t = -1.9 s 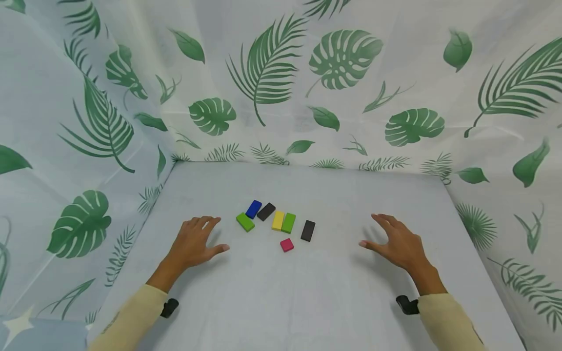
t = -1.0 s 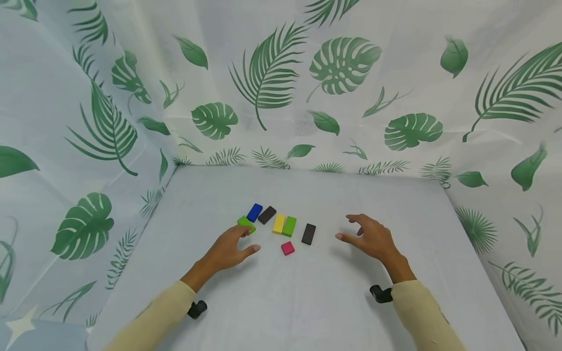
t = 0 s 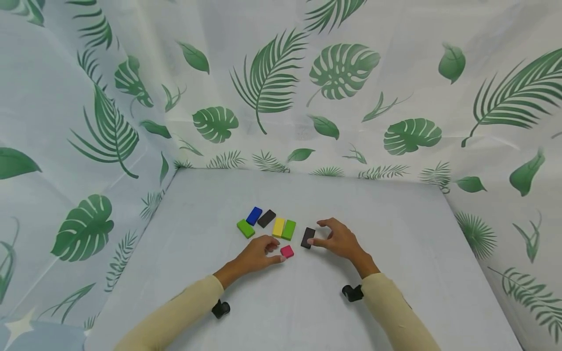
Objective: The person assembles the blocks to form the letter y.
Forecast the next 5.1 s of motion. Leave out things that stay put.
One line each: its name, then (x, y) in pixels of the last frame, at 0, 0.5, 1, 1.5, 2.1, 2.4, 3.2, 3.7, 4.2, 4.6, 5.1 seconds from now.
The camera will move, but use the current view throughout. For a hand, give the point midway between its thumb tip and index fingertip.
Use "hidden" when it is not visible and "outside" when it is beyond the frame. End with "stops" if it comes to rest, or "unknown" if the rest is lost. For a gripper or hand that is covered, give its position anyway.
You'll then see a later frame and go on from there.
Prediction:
dark brown rectangular block: (307, 238) (308, 237) (308, 237) (311, 236) (321, 233) (323, 233) (322, 235) (321, 238) stops
left hand: (291, 251) (295, 254) (296, 254) (295, 254) (295, 252) (298, 252) (302, 252) stops

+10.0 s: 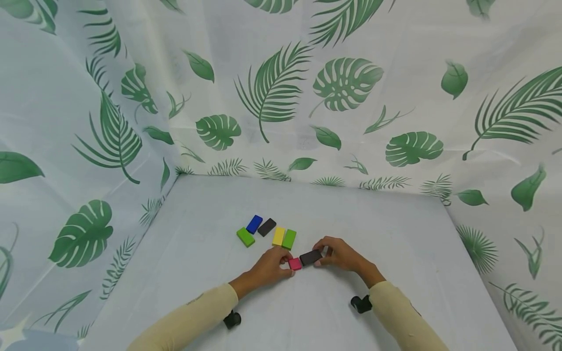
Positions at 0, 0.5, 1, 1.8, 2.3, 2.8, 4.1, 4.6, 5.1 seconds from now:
right hand: (323, 257) (321, 257) (321, 257) (321, 258) (320, 257) (320, 257) (316, 239) (304, 234) (300, 234)

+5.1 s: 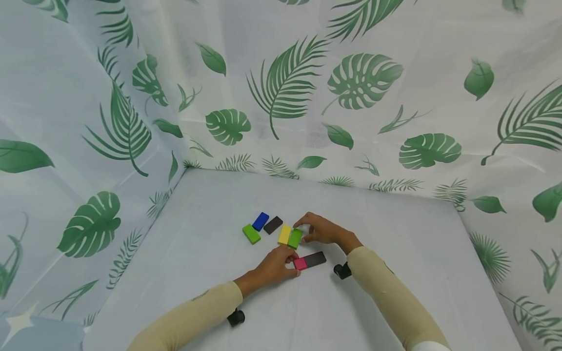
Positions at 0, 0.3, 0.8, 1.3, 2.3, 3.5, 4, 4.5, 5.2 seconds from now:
green rectangular block: (295, 238) (295, 239) (296, 239) (296, 240) (305, 237) (318, 235) (322, 237) (326, 238) (334, 243)
right hand: (307, 234) (306, 238) (306, 237) (308, 240) (318, 238) (331, 237) (335, 237) (339, 238) (347, 244)

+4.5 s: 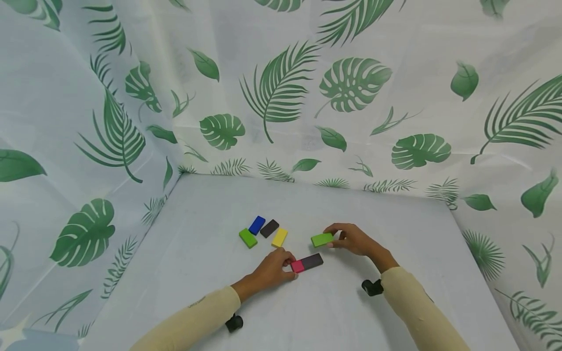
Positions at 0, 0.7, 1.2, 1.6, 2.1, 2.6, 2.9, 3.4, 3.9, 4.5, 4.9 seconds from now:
green rectangular block: (322, 239) (330, 245) (332, 248) (333, 251) (332, 251) stops
right hand: (334, 239) (342, 244) (345, 247) (345, 250) (346, 250) (344, 251) stops

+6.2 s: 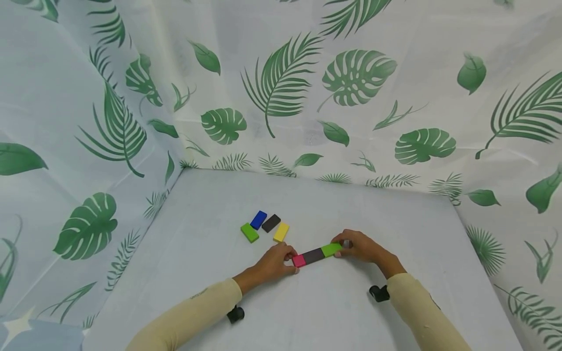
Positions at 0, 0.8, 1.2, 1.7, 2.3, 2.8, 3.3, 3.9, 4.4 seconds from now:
left hand: (307, 263) (302, 263) (289, 244) (290, 232) (292, 232) stops

